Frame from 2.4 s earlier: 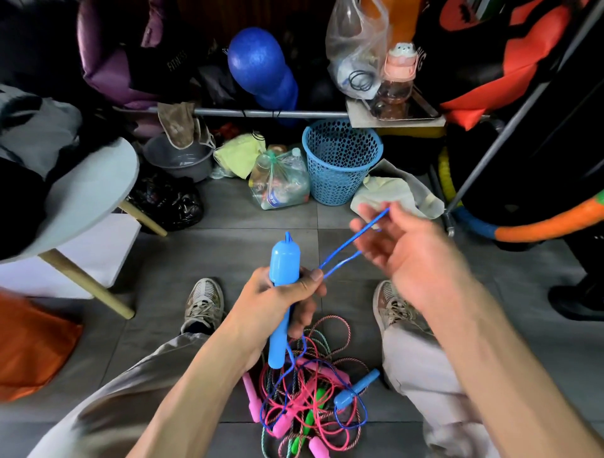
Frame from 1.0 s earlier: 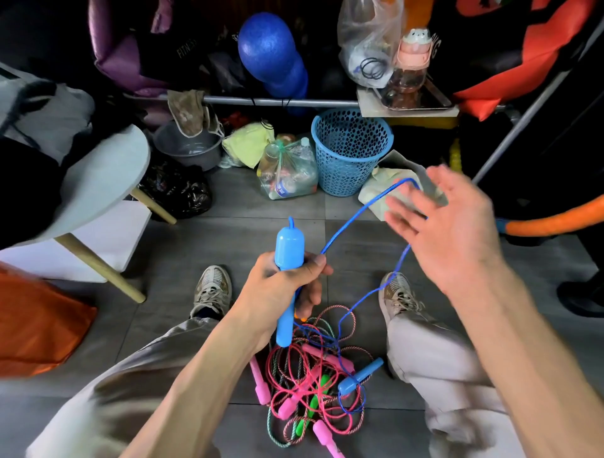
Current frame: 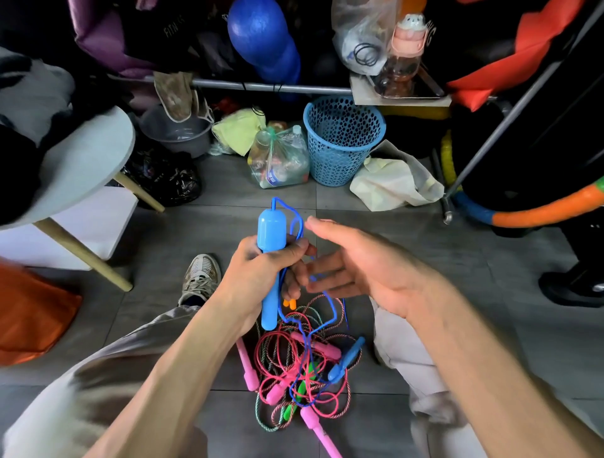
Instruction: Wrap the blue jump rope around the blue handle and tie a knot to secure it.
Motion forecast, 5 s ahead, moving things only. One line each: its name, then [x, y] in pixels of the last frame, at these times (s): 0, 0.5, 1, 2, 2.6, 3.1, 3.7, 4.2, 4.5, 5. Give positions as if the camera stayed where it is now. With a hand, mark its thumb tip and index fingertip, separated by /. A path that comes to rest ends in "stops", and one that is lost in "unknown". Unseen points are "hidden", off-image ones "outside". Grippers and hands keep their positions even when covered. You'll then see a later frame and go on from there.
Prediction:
blue jump rope with blue handles: [277, 274] [284, 277] [279, 274] [283, 272] [283, 272] [289, 277] [267, 288] [288, 277] [300, 277] [302, 255]
left hand: [305, 242]/[309, 256] [316, 254]/[318, 269] [313, 253]/[314, 271] [320, 258]/[317, 275] [318, 253]/[318, 273] [324, 257]/[326, 275] [287, 233]/[299, 237] [320, 251]/[322, 250] [331, 268]/[332, 273] [331, 262]/[326, 272]
right hand: [305, 223]/[295, 233] [402, 174]/[387, 168] [311, 229]/[292, 236] [323, 220]/[334, 207] [316, 239]/[313, 220] [344, 211]/[333, 216] [281, 298]/[281, 255] [321, 238]/[329, 204] [330, 217]/[338, 201] [297, 226]/[291, 248]

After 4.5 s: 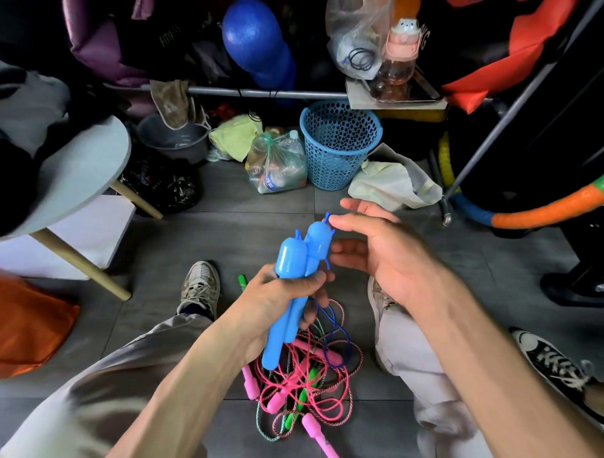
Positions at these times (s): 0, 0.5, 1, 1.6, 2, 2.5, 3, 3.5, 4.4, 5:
blue jump rope with blue handles: [296, 285] [298, 264] [307, 248] [315, 255] [316, 249] [262, 222] [267, 225] [310, 297] [346, 320] [313, 252]
left hand: [328, 276]/[329, 281] [328, 271]/[323, 280] [315, 252]/[320, 264] [322, 277]/[330, 283] [317, 266]/[317, 268] [269, 236]/[276, 239] [273, 237]/[282, 238] [304, 300]/[298, 293] [324, 333]/[315, 336] [302, 281]/[307, 258]
right hand: [326, 224]/[335, 208] [292, 234]/[287, 256] [311, 218]/[293, 233] [302, 219]/[315, 225] [348, 189]/[335, 193] [308, 244]/[304, 240] [310, 231]/[299, 240] [330, 293]/[315, 282] [333, 293]/[331, 277] [353, 205]/[329, 213]

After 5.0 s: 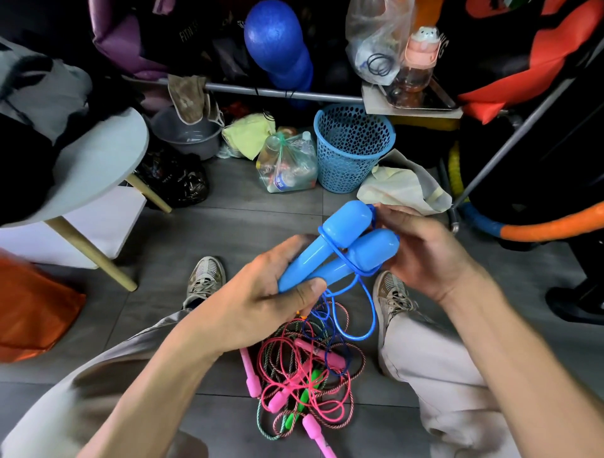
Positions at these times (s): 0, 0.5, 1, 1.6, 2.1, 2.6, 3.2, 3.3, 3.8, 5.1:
blue jump rope with blue handles: [338, 253] [317, 252] [291, 230] [303, 216] [313, 264] [344, 313] [330, 243] [309, 221] [303, 251] [332, 241]
left hand: [326, 281]/[331, 259] [305, 275]/[316, 227] [286, 258]/[294, 221] [296, 246]/[306, 216] [304, 282]/[313, 250] [334, 318]/[351, 311] [310, 270]/[325, 257] [298, 253]/[301, 252] [296, 269]/[284, 271] [319, 269]/[311, 282]
right hand: [382, 209]/[354, 215] [363, 217]/[370, 234] [394, 202]/[388, 218] [331, 224]/[320, 239] [333, 278]/[333, 279] [350, 299]/[353, 286] [337, 255]/[321, 267] [327, 239]/[319, 257] [322, 273]/[345, 280] [334, 221]/[336, 234]

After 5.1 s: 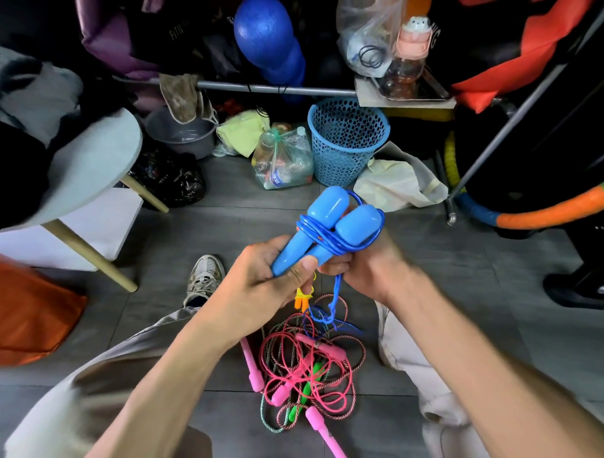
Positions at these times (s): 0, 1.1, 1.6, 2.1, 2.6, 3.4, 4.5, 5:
blue jump rope with blue handles: [326, 234] [299, 218] [340, 298] [330, 288] [310, 251] [302, 267] [307, 253] [314, 256]
left hand: [313, 261]/[306, 275] [299, 241]/[288, 250] [327, 320]/[309, 325] [318, 300]/[328, 288] [303, 267]/[311, 260] [297, 282]/[306, 261] [301, 273]/[302, 225] [307, 272]/[314, 211]
right hand: [327, 214]/[330, 227] [318, 212]/[304, 232] [336, 218]/[322, 216] [338, 213]/[336, 218] [334, 235]/[336, 248] [324, 271]/[324, 275] [310, 243]/[320, 239] [312, 231]/[309, 230]

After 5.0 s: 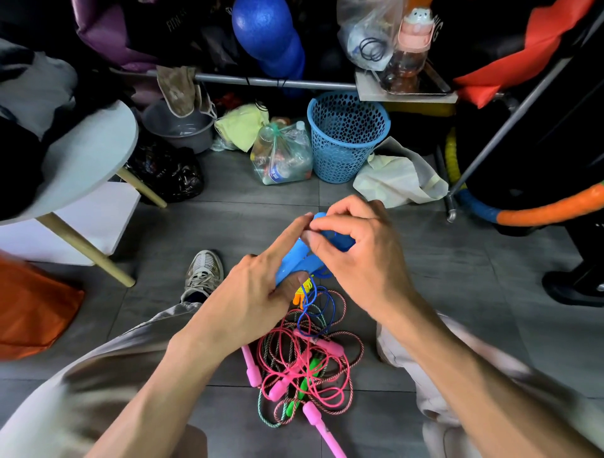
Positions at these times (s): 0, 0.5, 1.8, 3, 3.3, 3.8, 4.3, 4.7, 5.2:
blue jump rope with blue handles: [310, 251] [330, 234] [337, 260] [339, 272] [325, 257] [316, 243] [329, 274] [336, 267] [337, 265]
left hand: [303, 268]/[310, 205] [316, 262]/[320, 194] [327, 293]/[336, 262] [315, 301]/[331, 234] [313, 286]/[316, 222] [308, 269]/[278, 244] [324, 293]/[309, 265] [327, 289]/[321, 257] [330, 289]/[330, 242]
right hand: [308, 226]/[306, 225] [309, 255]/[304, 251] [350, 214]/[346, 206] [319, 245]/[298, 244] [339, 209]/[351, 201] [360, 206]/[395, 179] [345, 260]/[323, 251] [338, 239]/[329, 243] [341, 251]/[325, 239]

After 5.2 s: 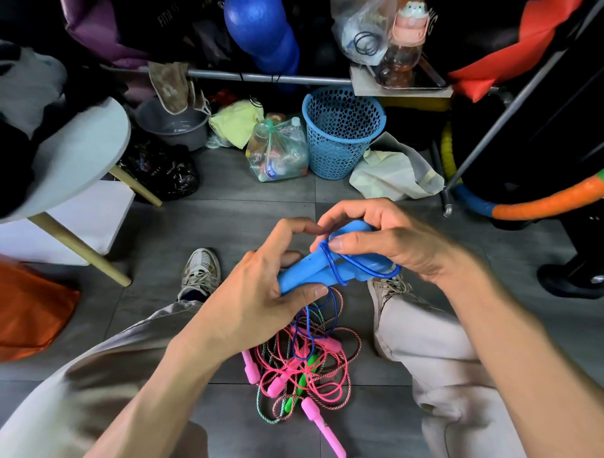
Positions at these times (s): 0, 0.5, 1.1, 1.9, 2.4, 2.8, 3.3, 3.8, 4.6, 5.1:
blue jump rope with blue handles: [332, 261] [308, 219] [301, 216] [278, 203] [342, 286] [351, 289] [315, 230] [309, 226] [329, 278] [359, 307]
left hand: [326, 285]/[324, 237] [300, 246]/[300, 193] [298, 243]/[285, 184] [271, 227]/[263, 195] [323, 295]/[331, 262] [334, 313]/[336, 264] [301, 261]/[287, 222] [299, 250]/[290, 209] [319, 289]/[327, 263] [335, 316]/[337, 261]
right hand: [335, 247]/[320, 235] [340, 204]/[308, 235] [343, 189]/[337, 191] [323, 238]/[336, 252] [334, 252]/[342, 247] [335, 252]/[342, 252] [305, 235]/[291, 246] [311, 248]/[306, 255] [340, 265]/[331, 252] [342, 273]/[335, 266]

